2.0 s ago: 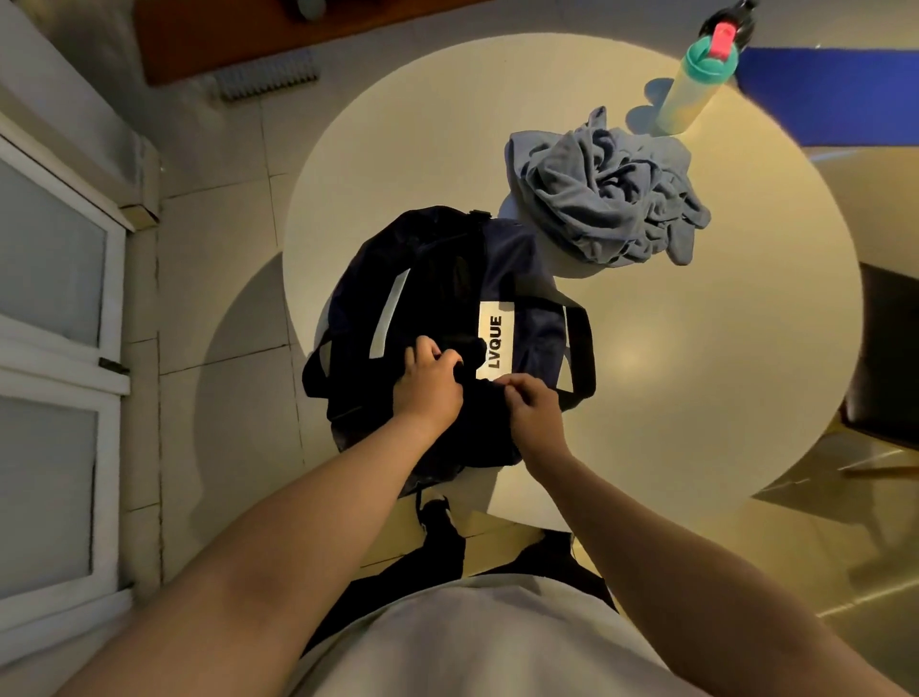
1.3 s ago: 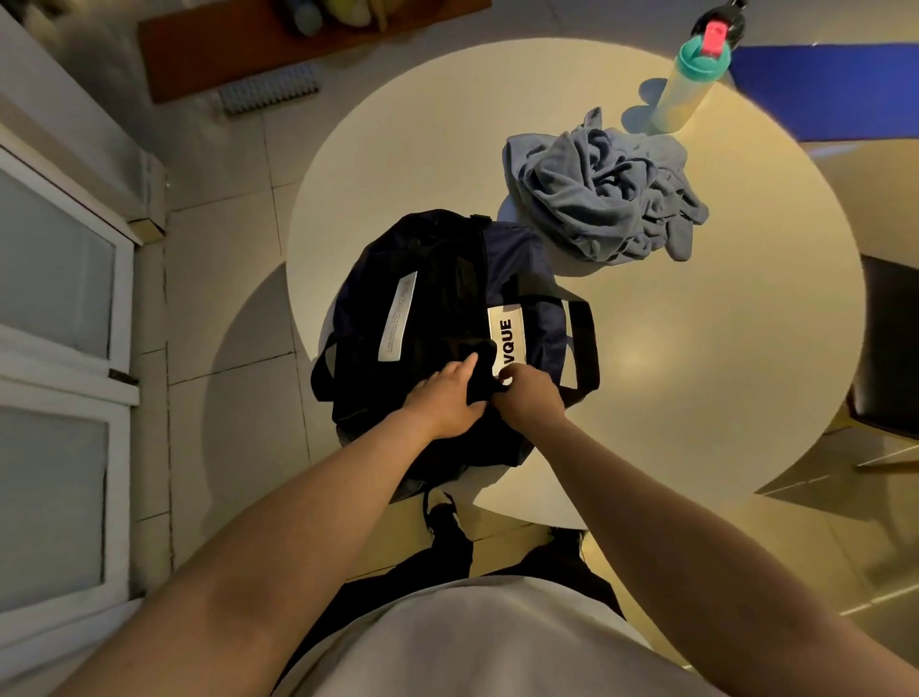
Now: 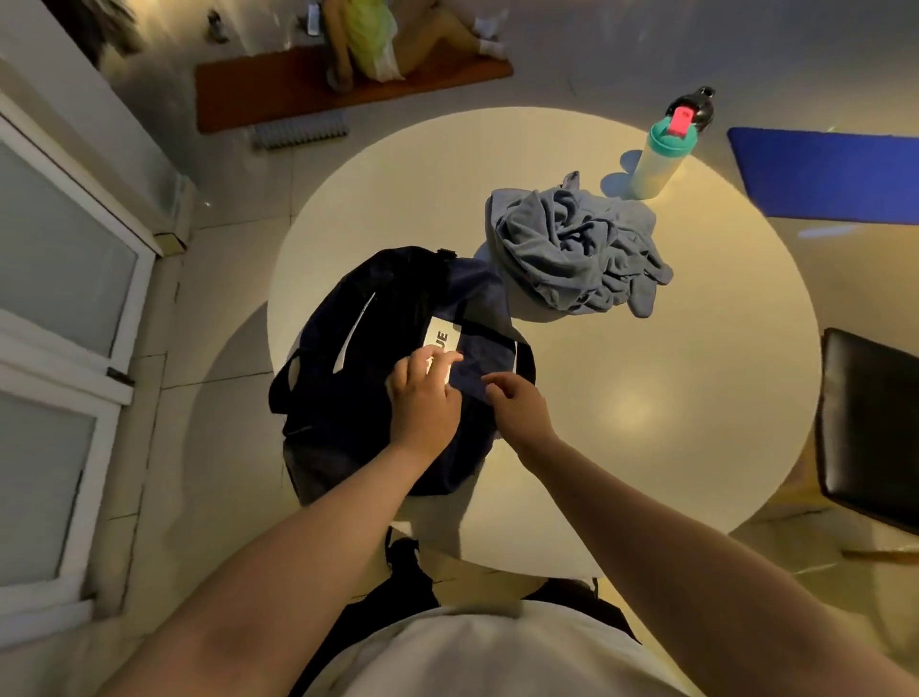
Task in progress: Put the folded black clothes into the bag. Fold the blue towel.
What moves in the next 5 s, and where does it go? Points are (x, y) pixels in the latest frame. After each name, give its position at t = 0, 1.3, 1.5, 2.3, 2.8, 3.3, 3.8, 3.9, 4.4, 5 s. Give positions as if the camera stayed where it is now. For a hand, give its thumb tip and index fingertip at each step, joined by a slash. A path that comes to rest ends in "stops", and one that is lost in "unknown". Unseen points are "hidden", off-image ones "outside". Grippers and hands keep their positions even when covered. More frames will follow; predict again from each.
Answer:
navy LVQUE duffel bag: (399, 366) (425, 365) stops
blue towel: (546, 256) (558, 255) (584, 268) (630, 360) (635, 364) (674, 365) (695, 349) (695, 351) (705, 350) (726, 374)
crumpled blue towel: (596, 247) (624, 226) (639, 226) (605, 246) stops
left hand: (449, 387)/(453, 357) (609, 281)/(600, 284) (652, 292)/(646, 291) (673, 356)/(657, 354) (682, 342)/(665, 337) (757, 350)/(736, 341) (781, 326)/(771, 325) (775, 330)/(765, 317) (779, 345)/(791, 324) (796, 363)/(793, 334)
right hand: (493, 386)/(479, 380) (636, 259)/(614, 256) (656, 261)/(632, 250) (636, 272)/(611, 260) (692, 327)/(677, 337) (754, 341)/(740, 339) (781, 324)/(762, 319) (783, 311)/(767, 308) (791, 306)/(779, 312) (811, 322)/(800, 324)

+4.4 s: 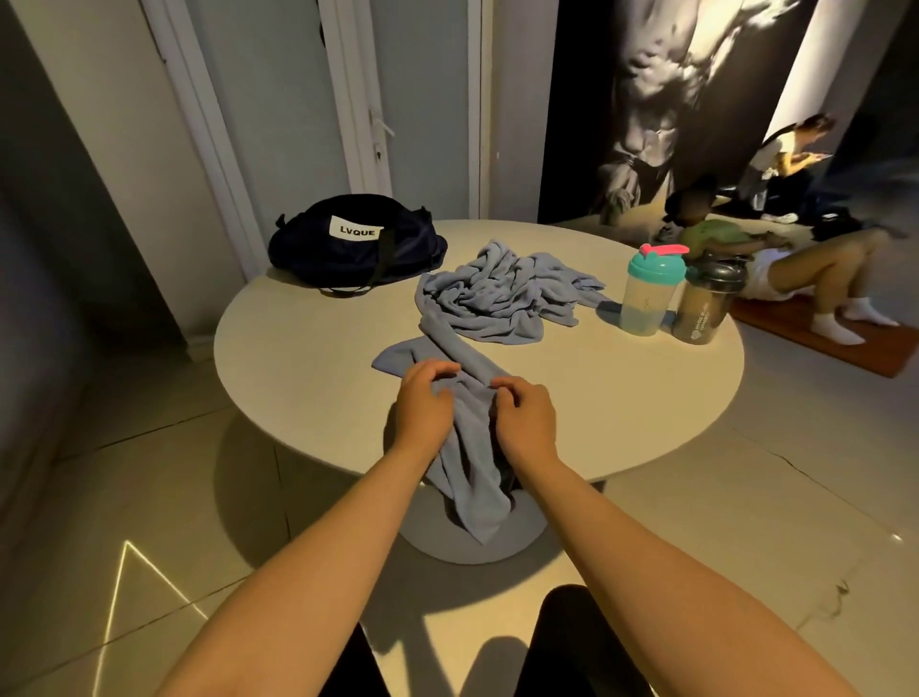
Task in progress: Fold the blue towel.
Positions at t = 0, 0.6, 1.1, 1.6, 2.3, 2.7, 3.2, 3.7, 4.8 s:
blue towel: (464, 417) (450, 461) (467, 452) (479, 453) (449, 410) (455, 414) (512, 417) (513, 417) (462, 392)
left hand: (444, 386)/(461, 366) (444, 436)/(471, 404) (439, 377)/(441, 392) (476, 364)/(455, 381) (451, 382)/(438, 370) (482, 406)/(493, 375) (506, 408)/(499, 382) (450, 399)/(438, 383) (357, 383)/(352, 361)
right hand: (508, 389)/(491, 381) (492, 407)/(483, 399) (530, 401)/(529, 407) (531, 389)/(539, 396) (471, 376)/(471, 369) (521, 360)/(524, 378) (526, 400)/(519, 388) (478, 405)/(478, 393) (406, 400)/(404, 382)

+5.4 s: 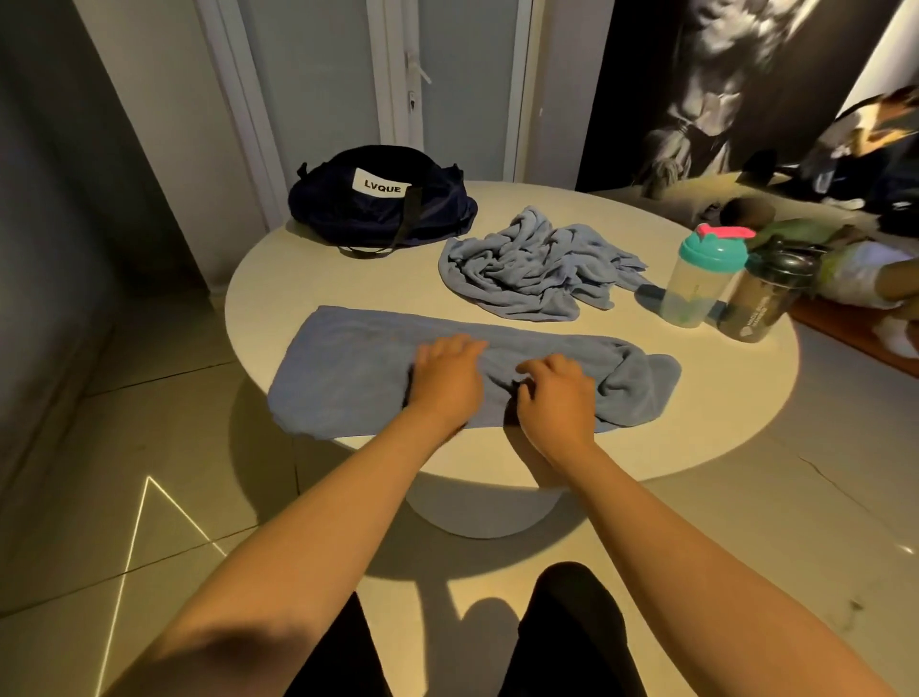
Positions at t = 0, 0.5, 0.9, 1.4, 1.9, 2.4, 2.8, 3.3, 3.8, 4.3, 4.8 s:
blue towel: (467, 377) (435, 376) (436, 378) (438, 379) (454, 388) (460, 390) (478, 396) (480, 396) (477, 396) (476, 381) (501, 398)
left hand: (469, 371)/(479, 341) (551, 376)/(544, 388) (548, 371)/(550, 382) (522, 355)/(522, 344) (564, 408)/(564, 391) (605, 427)/(602, 396) (617, 423)/(604, 387) (594, 374)/(578, 354) (572, 347)/(571, 343) (554, 337)/(551, 330) (613, 388)/(606, 371)
right hand: (528, 384)/(523, 373) (592, 347)/(587, 322) (587, 365)/(581, 341) (561, 360)/(556, 354) (673, 389)/(673, 374) (625, 408)/(603, 380) (665, 404)/(669, 398) (650, 386)/(659, 366) (618, 362)/(610, 351) (595, 357)/(610, 352) (659, 399)/(663, 395)

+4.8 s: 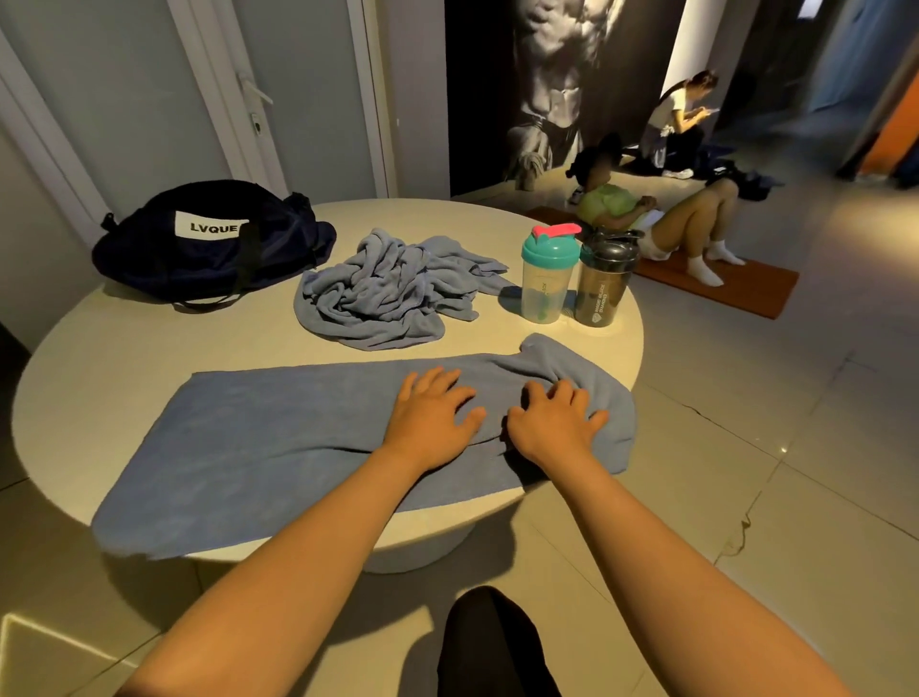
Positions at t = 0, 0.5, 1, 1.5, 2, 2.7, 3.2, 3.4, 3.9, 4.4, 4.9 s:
blue towel: (370, 443) (367, 426) (361, 429) (373, 441) (351, 455) (321, 448) (359, 445) (359, 449) (357, 453) (353, 437) (350, 435)
left hand: (479, 406)/(474, 387) (381, 402)/(354, 378) (451, 429)/(428, 384) (519, 442)/(508, 396) (453, 375)/(471, 371) (313, 435)/(334, 397) (330, 413)/(324, 413) (303, 429)/(320, 429) (278, 422)/(291, 440) (292, 398)/(290, 370) (261, 363)/(259, 337)
right hand: (523, 406)/(530, 399) (444, 403)/(449, 392) (485, 404)/(497, 399) (567, 424)/(560, 411) (482, 379)/(449, 352) (382, 445)/(375, 415) (438, 411)/(424, 392) (349, 417)/(327, 404) (342, 435)/(357, 449) (342, 398)/(357, 367) (335, 396)/(361, 370)

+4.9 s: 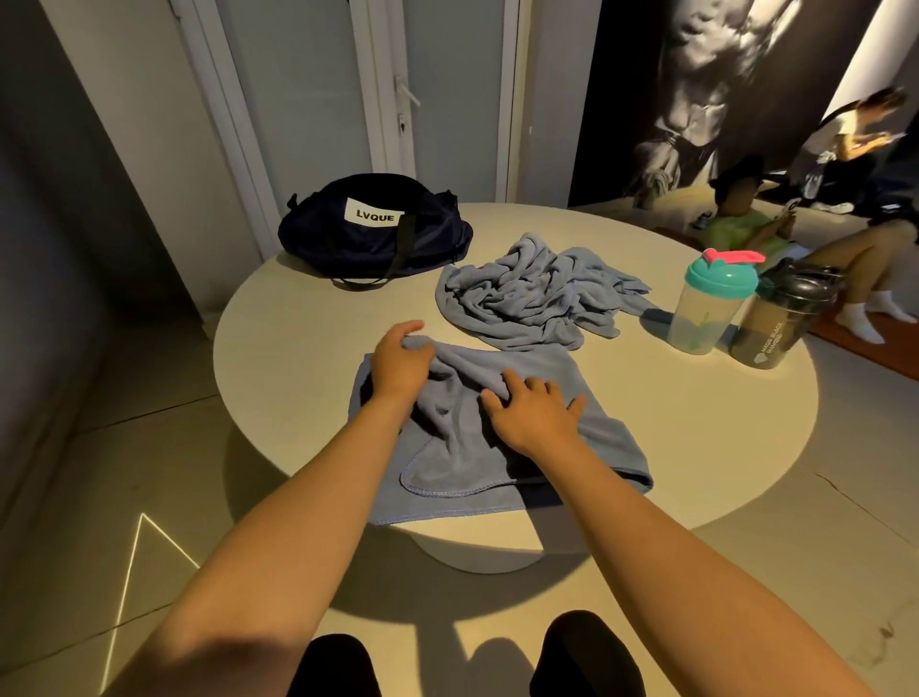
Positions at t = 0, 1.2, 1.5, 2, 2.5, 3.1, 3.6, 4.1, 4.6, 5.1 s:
blue towel: (491, 431) (487, 424) (492, 420) (557, 429) (529, 437) (530, 440) (527, 441) (525, 442) stops
left hand: (423, 347)/(423, 323) (402, 376)/(398, 366) (453, 398)/(439, 368) (530, 430)/(517, 392) (460, 445)/(445, 417) (457, 458)/(469, 437) (467, 461)/(473, 434) (402, 447)/(435, 446) (404, 454)/(427, 441) (377, 455)/(408, 447)
right hand: (486, 391)/(507, 370) (429, 384)/(448, 364) (473, 380)/(483, 372) (560, 414)/(566, 394) (503, 464)/(502, 452) (501, 470)/(500, 461) (500, 476)/(496, 454) (482, 477)/(499, 443) (508, 479)/(511, 433) (467, 478)/(462, 463)

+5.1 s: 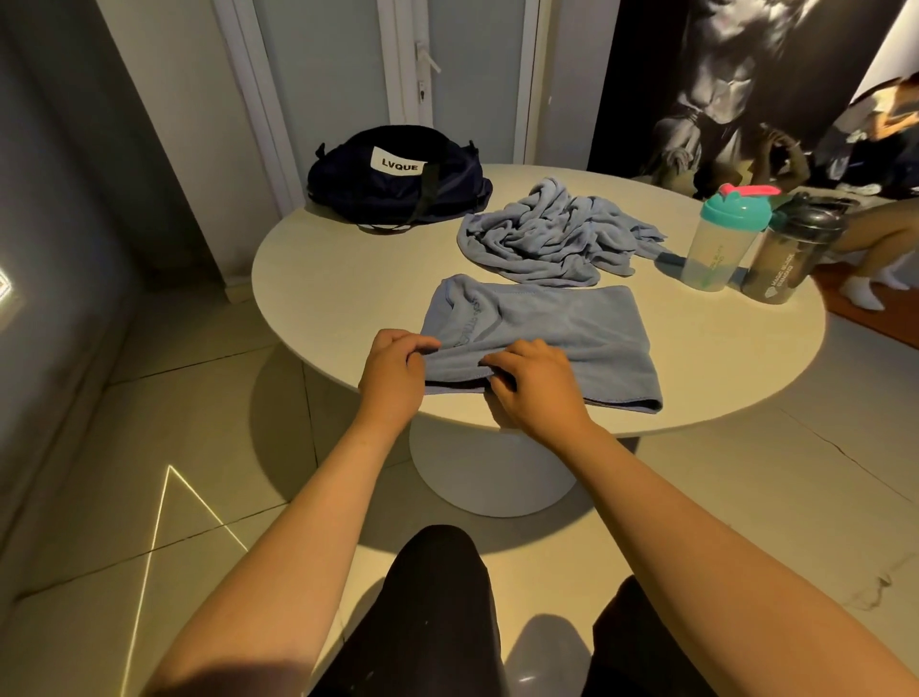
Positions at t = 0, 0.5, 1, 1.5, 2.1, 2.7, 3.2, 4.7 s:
blue towel: (538, 342) (535, 345) (536, 344) (534, 343) (522, 342) (513, 347) stops
left hand: (408, 353)/(436, 348) (417, 359)/(430, 354) (418, 369)/(436, 356) (456, 330)/(467, 321) (429, 331)/(442, 307) (428, 299)/(437, 290) (429, 299)/(427, 281) (527, 329)/(528, 302)
right hand: (490, 374)/(486, 364) (489, 380)/(477, 366) (486, 386)/(475, 370) (492, 349)/(490, 332) (476, 367)/(504, 332) (489, 288)/(489, 281) (506, 282)/(495, 279) (545, 321)/(553, 311)

